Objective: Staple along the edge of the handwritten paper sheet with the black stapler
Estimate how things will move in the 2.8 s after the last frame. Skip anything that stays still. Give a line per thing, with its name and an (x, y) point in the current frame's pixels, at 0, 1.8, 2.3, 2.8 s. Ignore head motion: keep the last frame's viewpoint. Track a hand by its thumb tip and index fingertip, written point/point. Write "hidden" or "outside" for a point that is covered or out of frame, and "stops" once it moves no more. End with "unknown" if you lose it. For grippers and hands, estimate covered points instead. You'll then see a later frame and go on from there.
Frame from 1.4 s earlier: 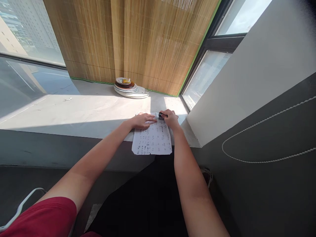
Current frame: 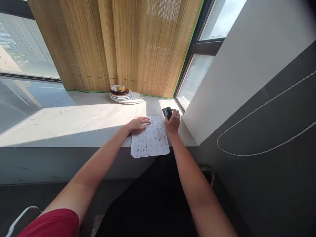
black stapler: (168, 113) (155, 116) (155, 116) (161, 117)
handwritten paper sheet: (150, 138) (154, 132) (154, 132) (164, 139)
left hand: (146, 125)/(151, 124) (114, 113)/(117, 114) (139, 122)/(144, 122) (139, 123)/(140, 116)
right hand: (166, 117)/(167, 111) (136, 117)/(137, 110) (147, 113)/(148, 113) (149, 120)/(145, 118)

